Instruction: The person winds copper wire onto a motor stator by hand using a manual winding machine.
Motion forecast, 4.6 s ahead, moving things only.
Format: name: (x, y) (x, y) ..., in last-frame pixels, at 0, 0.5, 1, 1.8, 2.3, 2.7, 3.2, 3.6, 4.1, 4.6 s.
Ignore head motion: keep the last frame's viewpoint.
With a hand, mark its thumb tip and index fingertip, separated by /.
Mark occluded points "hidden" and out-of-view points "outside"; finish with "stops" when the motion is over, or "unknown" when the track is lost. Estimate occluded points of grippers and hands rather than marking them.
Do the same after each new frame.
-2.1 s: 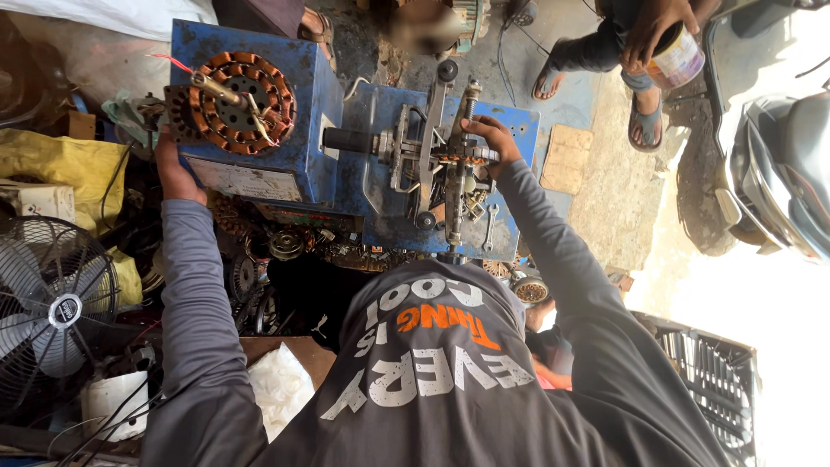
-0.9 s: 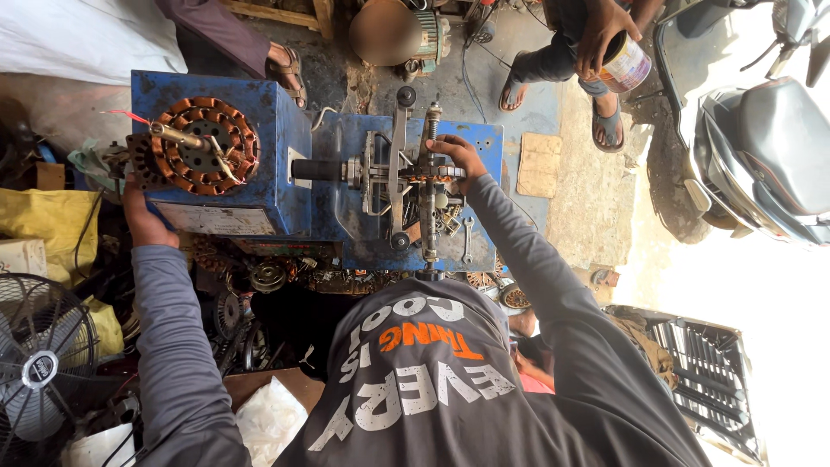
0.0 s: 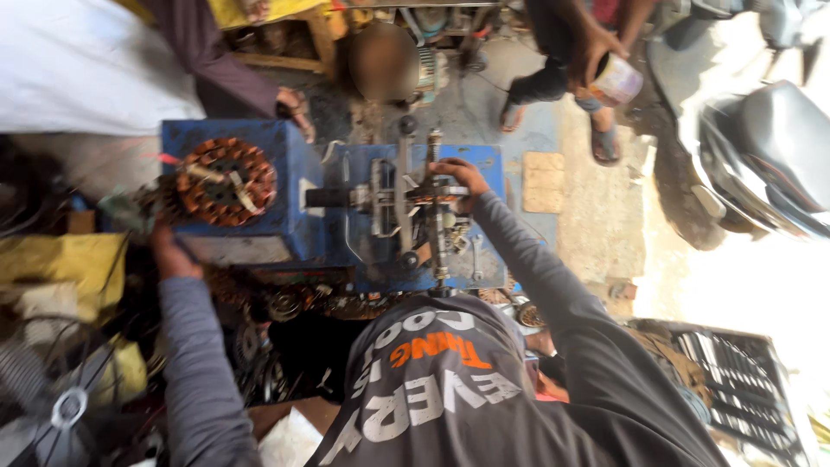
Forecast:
partly wound motor stator on shaft: (437, 193) (438, 192) (438, 189) (439, 192) (452, 186) stops
left hand: (157, 214)/(171, 197) (160, 215)/(174, 202) (160, 214)/(176, 200) (161, 215)/(168, 203) (163, 208)/(170, 208) (318, 231)/(317, 228) (443, 167)/(445, 162) (439, 174)/(437, 172) (429, 162)/(424, 168) (436, 229)/(444, 219)
right hand: (436, 165)/(434, 162) (437, 163)/(439, 161) (436, 163)/(438, 163) (464, 160)/(461, 161) (439, 215)/(469, 181) (464, 202)/(486, 174) (477, 193)/(474, 179) (476, 194)/(476, 175) (469, 166)/(456, 179) (458, 172)/(461, 167)

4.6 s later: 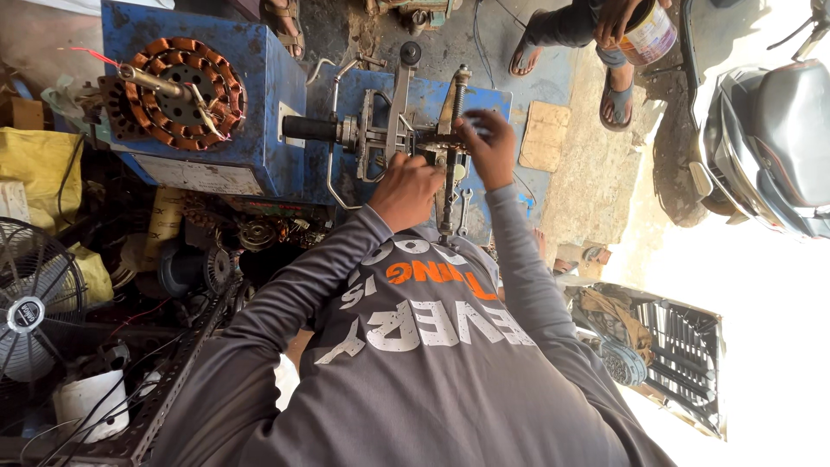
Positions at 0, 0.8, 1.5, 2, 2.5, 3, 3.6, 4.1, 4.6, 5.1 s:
partly wound motor stator on shaft: (453, 141) (458, 143) (459, 148) (449, 142) (433, 140) (436, 142) (450, 147) stops
left hand: (429, 187)/(439, 177) (443, 109)/(430, 102) (442, 74)/(432, 85) (437, 69)/(430, 70) (432, 69)/(428, 67) (441, 77)/(441, 74) (128, 188)/(91, 175) (74, 134)/(89, 107) (89, 135)/(102, 114) (114, 124)/(125, 107)
right hand: (460, 125)/(465, 120) (456, 171)/(470, 151) (463, 159)/(472, 148) (488, 131)/(475, 124) (459, 132)/(449, 130) (449, 136)/(439, 133) (492, 97)/(471, 106) (480, 97)/(458, 111) stops

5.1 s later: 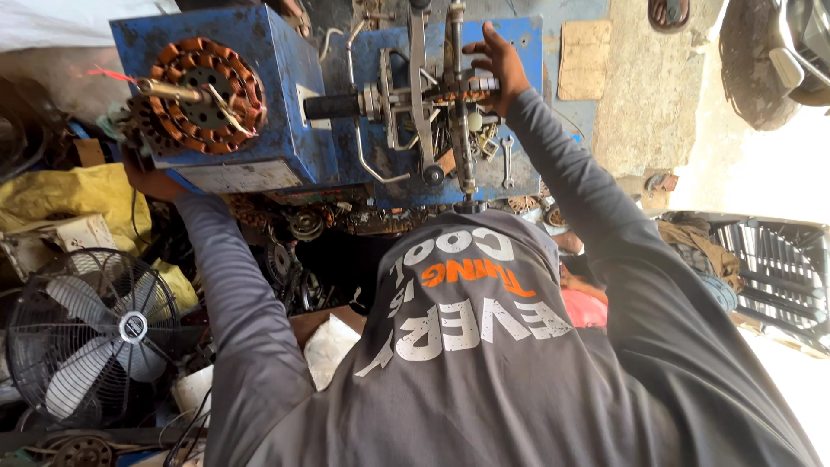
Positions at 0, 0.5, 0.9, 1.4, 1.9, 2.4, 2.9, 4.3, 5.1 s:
left hand: (133, 131)/(138, 112) (139, 143)/(142, 131) (236, 197)/(220, 196) (359, 188)/(359, 182) (362, 189)/(356, 189) (355, 178)/(362, 183) (235, 211)/(240, 203) (121, 141)/(132, 115) (124, 142)/(131, 119)
right hand: (491, 27)/(468, 50) (494, 32)/(471, 47) (480, 72)/(478, 41) (467, 94)/(474, 45) (489, 27)/(469, 49) (489, 26)/(466, 50) (482, 27)/(463, 49) (459, 49)/(459, 53) (461, 50)/(460, 53)

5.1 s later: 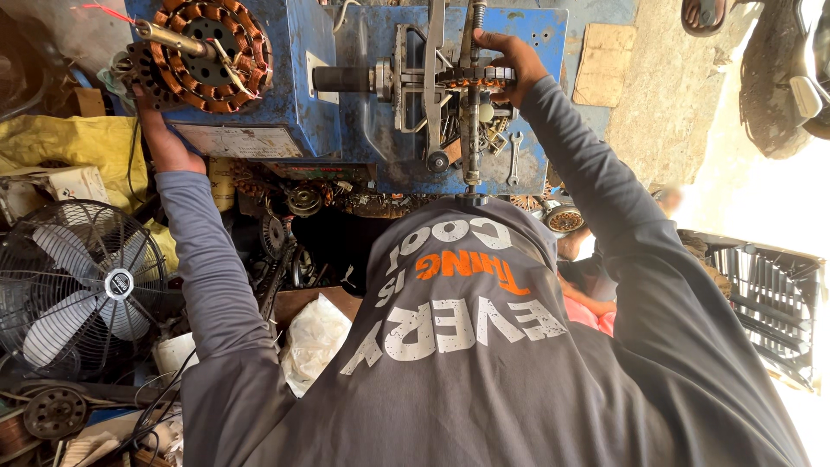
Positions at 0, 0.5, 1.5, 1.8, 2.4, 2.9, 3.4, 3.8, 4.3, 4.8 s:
right hand: (483, 33)/(482, 39) (476, 33)/(468, 37) (474, 44)/(467, 50) (475, 36)/(476, 41) stops

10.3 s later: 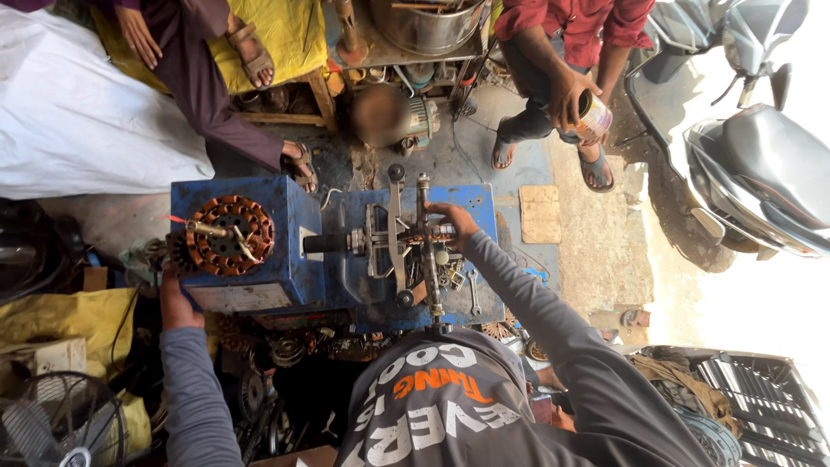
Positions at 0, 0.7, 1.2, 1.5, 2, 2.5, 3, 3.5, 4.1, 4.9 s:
partly wound motor stator on shaft: (427, 235) (429, 231) (428, 231) (429, 230) (431, 229) (429, 228) (438, 227) (445, 224) (438, 232) (448, 230)
left hand: (167, 263)/(181, 253) (164, 263)/(179, 248) (164, 261)/(182, 249) (167, 262)/(184, 249) (167, 261)/(183, 248) (168, 261)/(187, 252) (167, 260)/(185, 266) (168, 264)/(185, 259) (311, 305)/(305, 295) (429, 216)/(429, 214)
right hand: (430, 205)/(427, 209) (431, 204)/(429, 206) (431, 200)/(431, 202) (432, 199)/(432, 202) (432, 198)/(433, 201) (436, 199)/(433, 200) (459, 220)/(469, 212) (431, 247)/(453, 227) (440, 236)/(453, 215) (477, 233)/(480, 232)

